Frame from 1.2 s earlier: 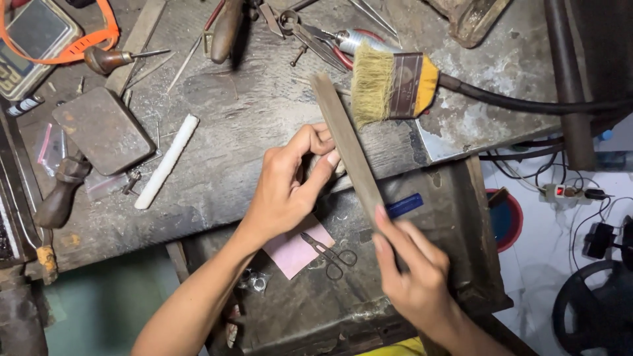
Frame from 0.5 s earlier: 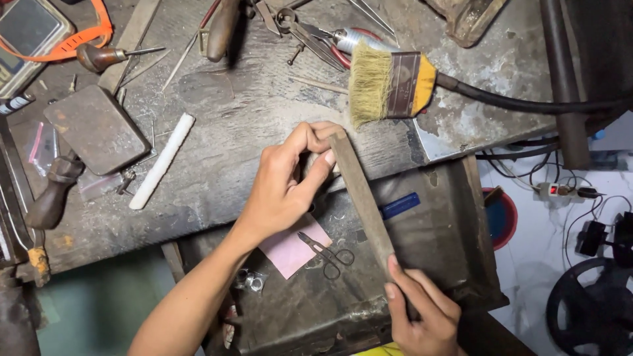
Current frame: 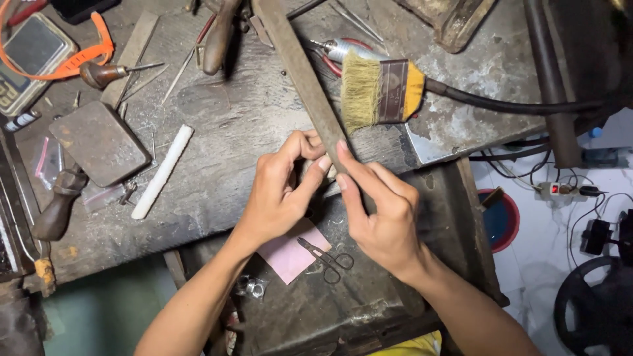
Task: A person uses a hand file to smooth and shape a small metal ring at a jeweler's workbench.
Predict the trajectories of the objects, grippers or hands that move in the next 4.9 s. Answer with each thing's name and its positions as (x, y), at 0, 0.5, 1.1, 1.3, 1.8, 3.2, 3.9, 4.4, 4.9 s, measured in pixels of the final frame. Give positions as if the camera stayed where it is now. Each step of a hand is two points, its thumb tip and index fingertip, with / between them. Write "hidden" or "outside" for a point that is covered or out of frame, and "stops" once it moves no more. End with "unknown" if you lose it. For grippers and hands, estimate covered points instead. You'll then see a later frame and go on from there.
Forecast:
long flat hand file: (300, 71) (367, 217) (330, 94) (371, 187) (318, 106) (362, 201) (318, 93) (358, 196) (345, 109)
right hand: (342, 175)/(341, 145) (386, 281)/(386, 261) (361, 186)/(356, 166) (393, 259)/(394, 236) (351, 204)/(352, 174) (385, 270)/(387, 248) (355, 191)/(347, 169) (376, 265)/(378, 240) (370, 208)/(371, 182)

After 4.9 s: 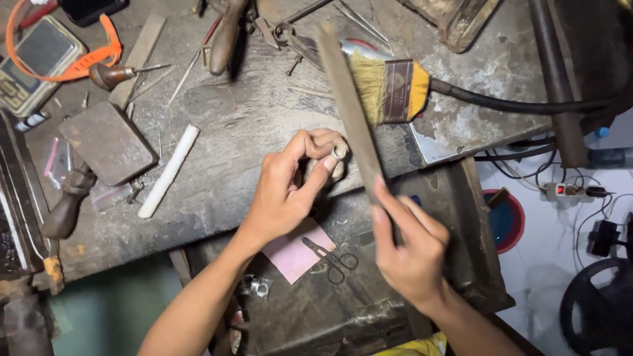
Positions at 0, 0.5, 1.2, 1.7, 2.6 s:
long flat hand file: (351, 109) (353, 168) (375, 222) (312, 77) (304, 75)
right hand: (376, 207)/(377, 182) (376, 240)/(375, 215) (394, 285)/(392, 267) (349, 182)/(348, 155) (349, 180)/(347, 150)

